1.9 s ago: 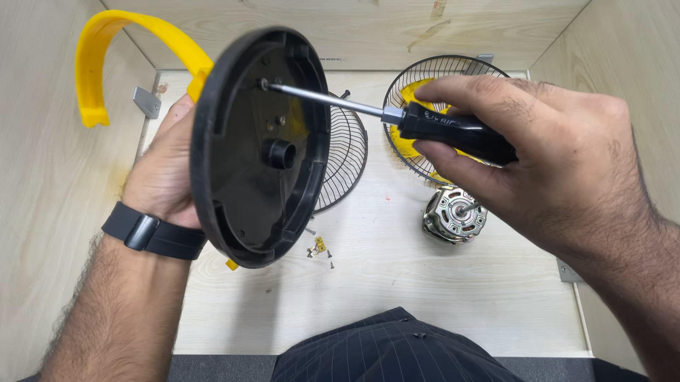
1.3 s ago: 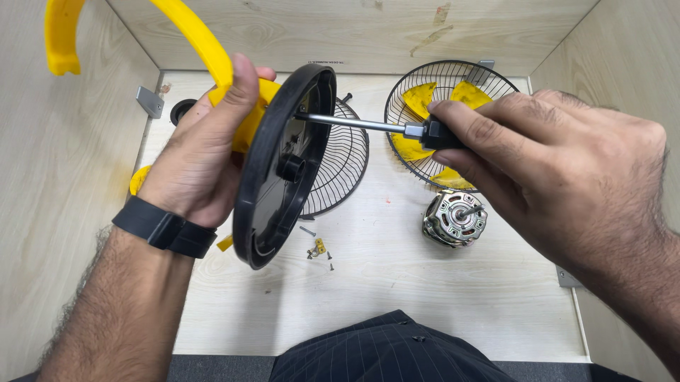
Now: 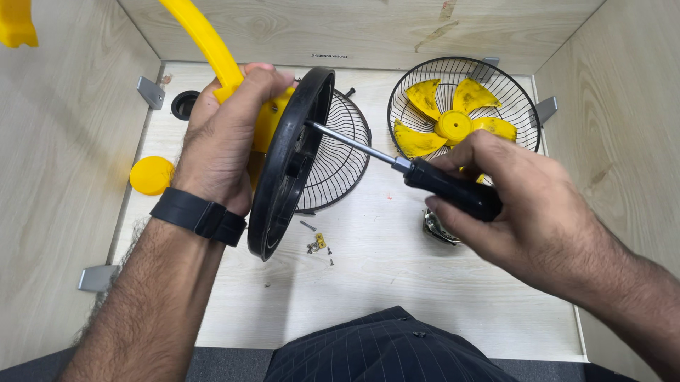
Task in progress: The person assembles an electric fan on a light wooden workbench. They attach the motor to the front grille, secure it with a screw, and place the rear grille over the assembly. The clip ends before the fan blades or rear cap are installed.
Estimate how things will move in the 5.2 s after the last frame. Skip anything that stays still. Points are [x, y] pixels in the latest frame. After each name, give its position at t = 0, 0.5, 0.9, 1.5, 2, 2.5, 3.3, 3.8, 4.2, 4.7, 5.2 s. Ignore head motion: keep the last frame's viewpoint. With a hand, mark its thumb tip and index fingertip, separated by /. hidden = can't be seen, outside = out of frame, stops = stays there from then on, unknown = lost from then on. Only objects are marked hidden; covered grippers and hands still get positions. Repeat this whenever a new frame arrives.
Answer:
black round fan base with curved yellow arm: [284, 159] [283, 164] [282, 163] [281, 156] [283, 163] [286, 166] [291, 180] [283, 176] [292, 168] [291, 175] [289, 169]
black-handled screwdriver: [414, 172] [414, 169] [420, 154] [408, 165] [409, 178] [413, 177] [421, 177] [410, 188] [418, 180] [416, 189] [416, 176]
left hand: [283, 81]/[277, 78] [282, 87]/[277, 89] [280, 91]/[276, 91] [275, 79]/[276, 90] [280, 84]/[276, 87] [282, 87]/[279, 92] [296, 106]/[286, 97] [287, 104]/[274, 89] [285, 83]/[294, 86] [292, 104]/[285, 101] [272, 82]/[271, 102]
right hand: [428, 202]/[445, 168] [448, 189]/[447, 179] [445, 182]/[458, 145] [440, 205]/[456, 170] [429, 216]/[439, 189] [431, 210]/[442, 165] [439, 205]/[457, 170] [432, 231]/[436, 187] [441, 216]/[454, 177] [438, 212]/[437, 193] [439, 213]/[447, 167]

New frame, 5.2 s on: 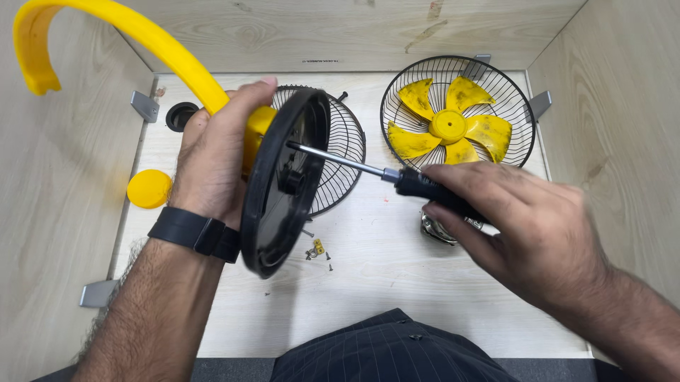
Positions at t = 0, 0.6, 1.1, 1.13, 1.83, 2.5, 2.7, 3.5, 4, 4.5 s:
black round fan base with curved yellow arm: [280, 177] [295, 188] [297, 187] [299, 186] [290, 194] [294, 206] [293, 191] [298, 197] [301, 194] [299, 205]
black-handled screwdriver: [406, 180] [417, 195] [424, 191] [424, 192] [406, 202] [415, 221] [409, 216] [423, 227] [428, 212] [434, 228]
left hand: [260, 92]/[261, 111] [293, 118]/[290, 120] [292, 114]/[281, 116] [292, 115]/[284, 117] [288, 130]/[282, 131] [302, 143]/[289, 133] [295, 131]/[281, 122] [304, 136]/[298, 128] [305, 134]/[292, 125] [317, 145]/[307, 138]
right hand: [430, 217]/[436, 171] [441, 204]/[444, 228] [445, 223]/[458, 182] [443, 224]/[455, 181] [432, 244]/[436, 195] [438, 224]/[432, 239] [430, 257]/[440, 209] [441, 226]/[450, 251] [453, 244]/[462, 208] [463, 232]/[463, 237]

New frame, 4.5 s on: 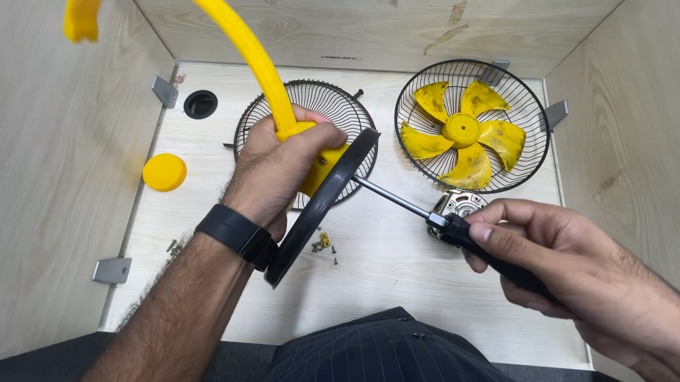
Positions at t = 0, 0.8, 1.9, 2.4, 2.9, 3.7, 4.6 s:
black-handled screwdriver: [452, 228] [455, 234] [443, 223] [450, 199] [433, 229] [449, 216] [438, 217]
left hand: [341, 138]/[331, 130] [339, 135]/[335, 138] [340, 136]/[330, 134] [335, 115]/[323, 114] [330, 130]/[319, 126] [340, 126]/[334, 122] [331, 125]/[321, 122]
right hand: [482, 233]/[480, 238] [477, 259]/[477, 237] [457, 233]/[458, 237] [477, 238]/[480, 188] [454, 244]/[460, 257] [467, 243]/[469, 216] [450, 249]/[464, 209]

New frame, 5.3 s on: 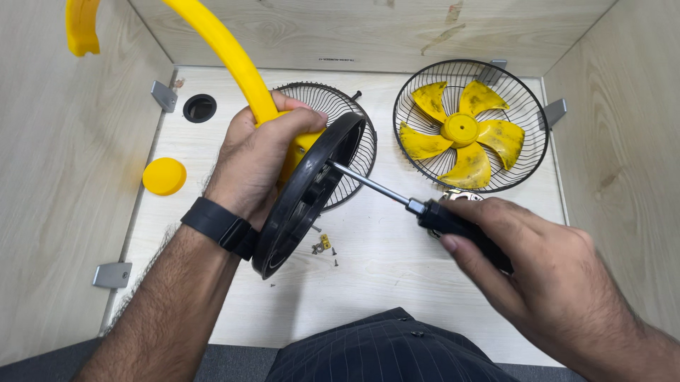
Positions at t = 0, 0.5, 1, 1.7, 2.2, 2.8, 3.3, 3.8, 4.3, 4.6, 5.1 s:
black round fan base with curved yellow arm: [304, 190] [309, 193] [300, 192] [313, 226] [309, 215] [310, 198] [308, 202] [305, 199] [300, 197] [309, 204] [319, 193]
black-handled screwdriver: [429, 213] [431, 229] [418, 212] [429, 237] [431, 228] [421, 241] [427, 234] [422, 218] [417, 221] [422, 234] [444, 221]
left hand: [318, 116]/[309, 111] [331, 134]/[321, 125] [310, 124]/[299, 120] [323, 166]/[316, 163] [319, 153]/[309, 150] [315, 134]/[310, 131] [316, 140]/[309, 134] [303, 133]/[296, 131] [304, 133]/[292, 124] [306, 143]/[294, 138] [284, 126]/[307, 132]
right hand: [449, 249]/[451, 211] [454, 233]/[456, 256] [442, 250]/[449, 211] [447, 256]/[458, 237] [453, 259]/[454, 220] [439, 286]/[443, 246] [458, 250]/[448, 240] [445, 256]/[444, 212] [440, 222]/[437, 239] [453, 250]/[444, 235] [470, 242]/[467, 212]

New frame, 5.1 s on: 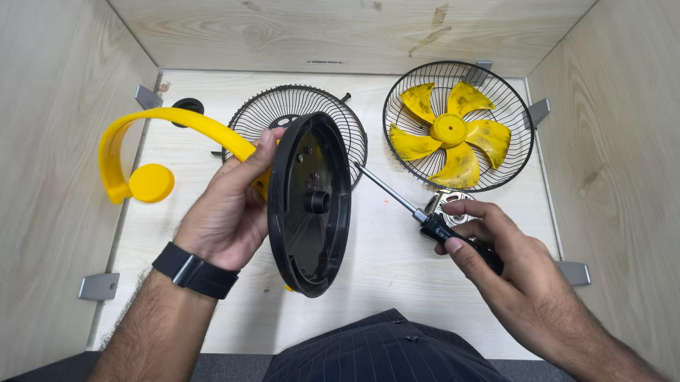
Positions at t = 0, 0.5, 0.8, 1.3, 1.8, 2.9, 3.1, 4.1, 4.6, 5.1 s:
black round fan base with curved yellow arm: [305, 202] [305, 207] [306, 214] [296, 222] [306, 216] [332, 178] [323, 188] [330, 205] [349, 215] [356, 212]
black-handled screwdriver: [431, 225] [430, 242] [427, 250] [430, 280] [430, 261] [407, 248] stops
left hand: [267, 135]/[292, 140] [278, 148]/[290, 130] [287, 171]/[292, 144] [274, 188]/[284, 180] [248, 165]/[290, 176] [219, 113]/[286, 125] [281, 162]/[300, 136] [326, 223]/[279, 132] [341, 262]/[313, 168] [309, 213]/[306, 190]
right hand: [457, 245]/[454, 215] [450, 263]/[447, 244] [438, 267]/[436, 250] [441, 303]/[442, 284] [432, 287]/[441, 256] [395, 186]/[384, 188] [387, 190]/[375, 181] [391, 217]/[389, 187] [406, 211]/[401, 195] [389, 230]/[394, 212]

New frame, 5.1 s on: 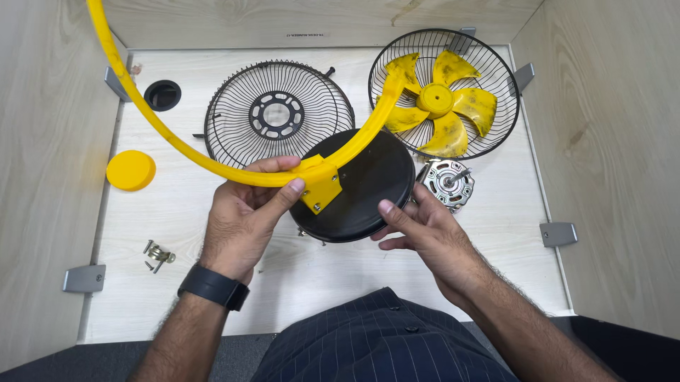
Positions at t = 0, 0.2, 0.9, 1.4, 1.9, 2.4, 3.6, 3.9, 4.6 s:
black round fan base with curved yellow arm: [348, 186] [347, 195] [344, 226] [337, 201] [335, 203] [330, 204] [322, 208] [321, 208] [315, 209]
silver fan motor: [446, 185] [446, 185] [446, 185] [446, 185] [446, 185] [446, 185] [432, 184] stops
left hand: [300, 189]/[295, 166] [299, 208]/[297, 182] [313, 231]/[314, 211] [304, 206]/[299, 191] [308, 219]/[287, 188] [303, 233]/[277, 208] [293, 207]/[276, 204] [291, 207]/[281, 204] [285, 206]/[275, 202]
right hand: [382, 203]/[388, 186] [397, 215]/[406, 198] [391, 260]/[401, 234] [401, 225]/[411, 218] [386, 239]/[402, 216] [406, 242]/[410, 224] [425, 221]/[453, 164] stops

